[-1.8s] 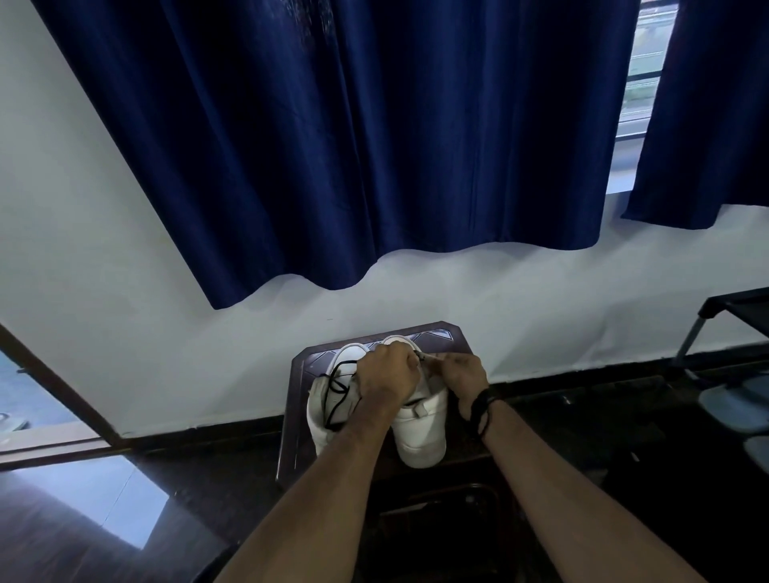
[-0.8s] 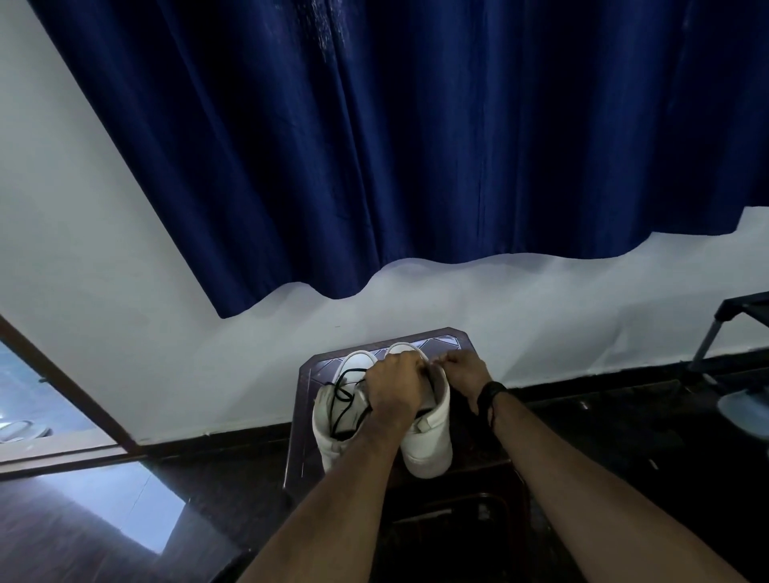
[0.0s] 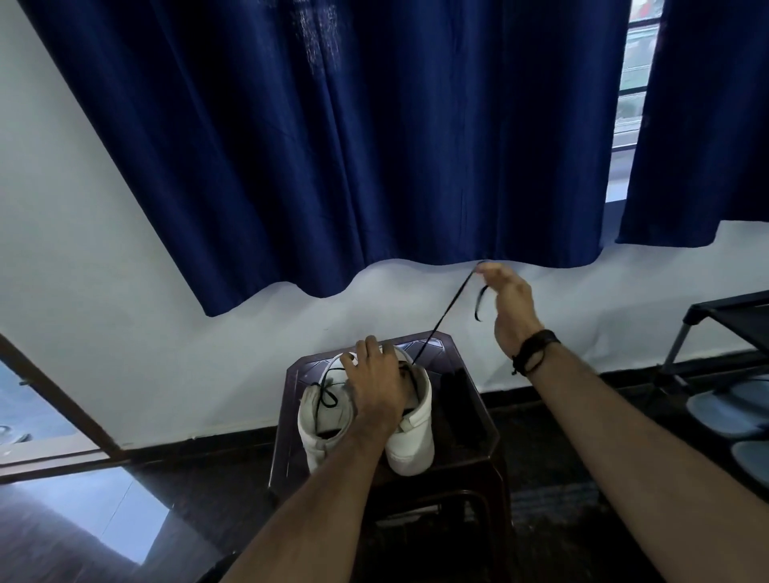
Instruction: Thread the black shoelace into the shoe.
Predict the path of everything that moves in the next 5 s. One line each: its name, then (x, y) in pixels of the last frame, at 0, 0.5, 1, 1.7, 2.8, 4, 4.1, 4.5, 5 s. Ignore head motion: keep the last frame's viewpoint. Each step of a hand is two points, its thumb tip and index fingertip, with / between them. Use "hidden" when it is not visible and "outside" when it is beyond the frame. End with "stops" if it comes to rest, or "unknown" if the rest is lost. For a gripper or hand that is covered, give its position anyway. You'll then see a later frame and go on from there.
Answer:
black shoelace: (447, 311) (441, 332) (417, 315) (408, 332) (386, 358) (386, 369) (383, 369) (380, 372) (376, 372)
white sneaker: (408, 414) (407, 412) (408, 414) (400, 414) (400, 414) (399, 412) stops
left hand: (401, 376)/(385, 356) (389, 381)/(377, 359) (397, 372)/(397, 353) (394, 315)/(401, 309) (397, 346)/(385, 353) (372, 382)/(360, 381) (374, 386)/(361, 382) (374, 382)/(362, 382) (362, 377)/(360, 374)
right hand: (486, 274)/(477, 271) (451, 304)/(448, 317) (436, 283)/(434, 299) (405, 297)/(397, 313) (399, 366)/(378, 348) (403, 356)/(400, 358) (397, 361)/(394, 363) (388, 365)/(389, 368) (381, 367)/(387, 370)

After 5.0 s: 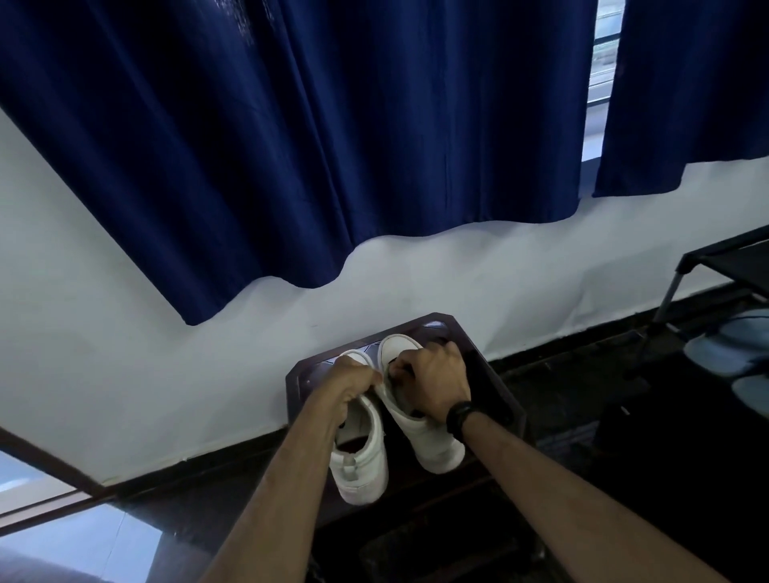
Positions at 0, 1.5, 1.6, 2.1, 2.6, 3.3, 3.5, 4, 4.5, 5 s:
black shoelace: (392, 369) (390, 371) (389, 372) (376, 375) (351, 383) (330, 328) (339, 331) (363, 385) (376, 380) (376, 327)
left hand: (378, 377)/(375, 374) (365, 387)/(376, 397) (362, 385)/(380, 384) (360, 368)/(360, 373) (352, 328)/(344, 352) (266, 272)/(283, 289) (291, 273)/(302, 296) (316, 396)/(301, 384) (376, 371)/(372, 370) (363, 281)/(364, 290)
right hand: (397, 363)/(403, 365) (400, 376)/(410, 381) (402, 377)/(409, 381) (395, 378)/(407, 362) (403, 380)/(412, 360) (407, 379)/(414, 352) (410, 376)/(412, 349) (417, 381)/(410, 351) (419, 382)/(413, 356) (390, 357)/(390, 351)

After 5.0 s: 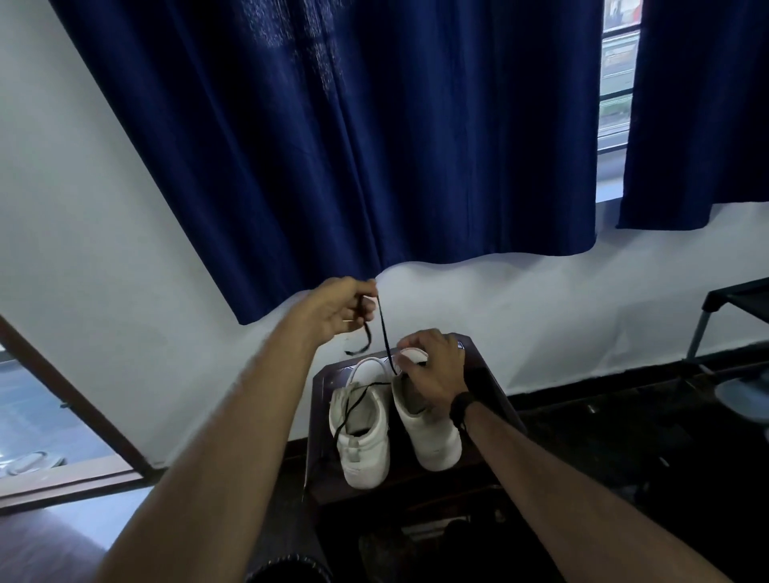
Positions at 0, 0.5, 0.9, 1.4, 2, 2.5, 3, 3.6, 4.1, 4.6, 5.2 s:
black shoelace: (383, 327) (371, 320) (430, 337) (431, 363) stops
left hand: (376, 288)/(376, 295) (341, 303)/(345, 299) (427, 314)/(438, 337) (419, 351)/(422, 360) (427, 365)/(423, 369) (421, 358)/(415, 357) (431, 371)/(431, 374) (428, 363)/(424, 368) (425, 372)/(426, 377) stops
right hand: (397, 358)/(399, 354) (413, 331)/(406, 346) (416, 329)/(417, 336) (444, 366)/(438, 368) (448, 370)/(442, 369) (447, 372)/(443, 368) (446, 371)/(442, 369) (449, 372)/(443, 369) (451, 371)/(445, 367) (447, 372)/(440, 366) (449, 374)/(440, 370)

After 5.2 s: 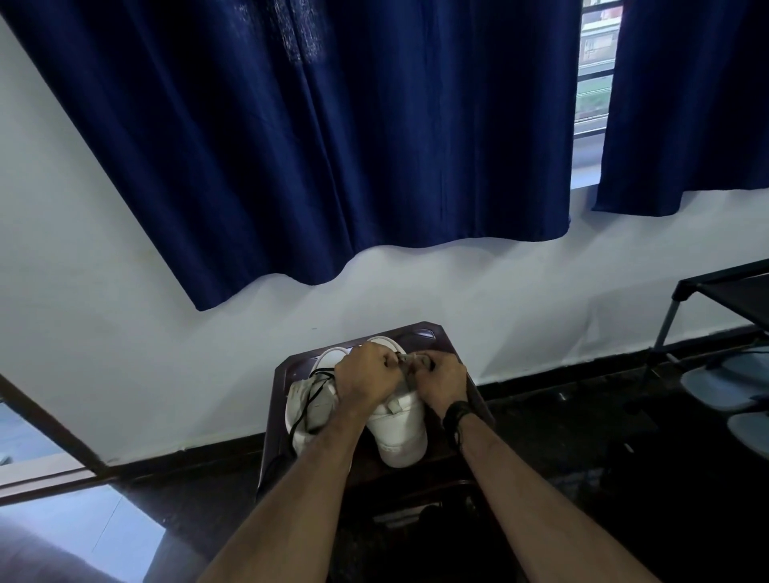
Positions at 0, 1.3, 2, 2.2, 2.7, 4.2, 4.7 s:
left hand: (392, 364)/(398, 366) (394, 366)/(397, 368) (394, 363)/(394, 373) (395, 367)/(396, 372) (395, 364)/(398, 367) (388, 348)/(391, 354) (395, 358)/(398, 362)

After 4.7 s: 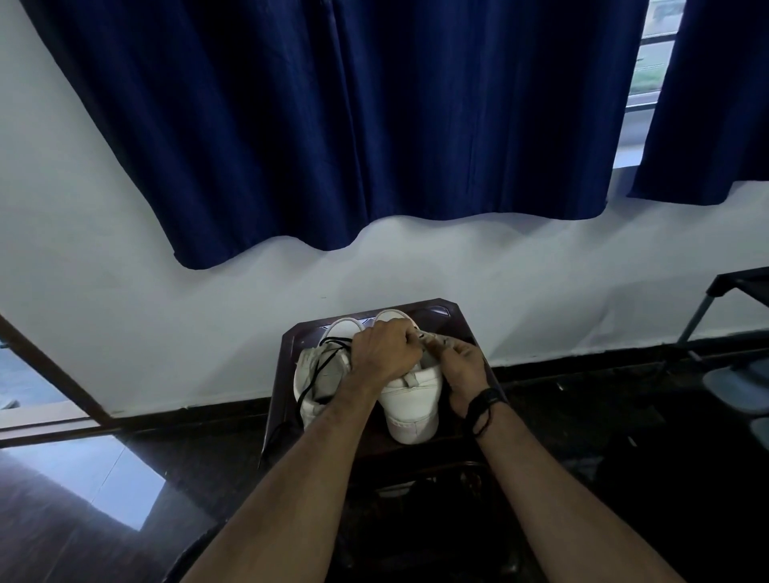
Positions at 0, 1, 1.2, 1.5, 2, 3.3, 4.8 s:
black shoelace: (419, 335) (419, 337) (420, 335) (435, 331) (441, 331) (438, 329) (389, 337)
left hand: (411, 333)/(412, 337) (409, 330)/(406, 337) (411, 328)/(406, 335) (414, 327)/(409, 333) (403, 344)/(403, 318) (388, 346)/(374, 327) (388, 327)/(371, 338)
right hand: (422, 343)/(416, 343) (428, 339)/(419, 338) (433, 341)/(420, 336) (432, 335)/(424, 335) (456, 329)/(458, 321) (446, 303)/(439, 300) (399, 323)/(393, 328)

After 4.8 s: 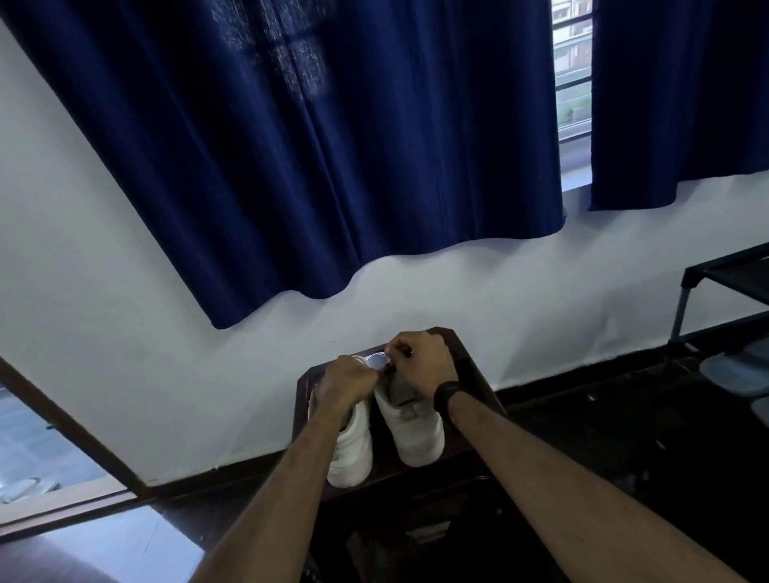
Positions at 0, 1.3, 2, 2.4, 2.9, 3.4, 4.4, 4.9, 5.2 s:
black shoelace: (387, 365) (386, 380) (383, 375) (360, 367) (345, 369) (346, 389) (346, 338) (365, 326) (359, 382)
left hand: (384, 357)/(372, 369) (376, 375)/(374, 381) (378, 390)/(379, 383) (350, 369)/(353, 362) (339, 365)/(339, 383) (325, 377)/(316, 395) (337, 312)/(329, 323) (339, 310)/(343, 308) (329, 347)/(335, 347)
right hand: (394, 352)/(388, 357) (394, 370)/(395, 368) (390, 367)/(392, 368) (391, 383)/(393, 367) (417, 383)/(411, 368) (415, 394)/(410, 388) (405, 379)/(405, 376) (401, 328)/(391, 351) (420, 339)/(413, 361)

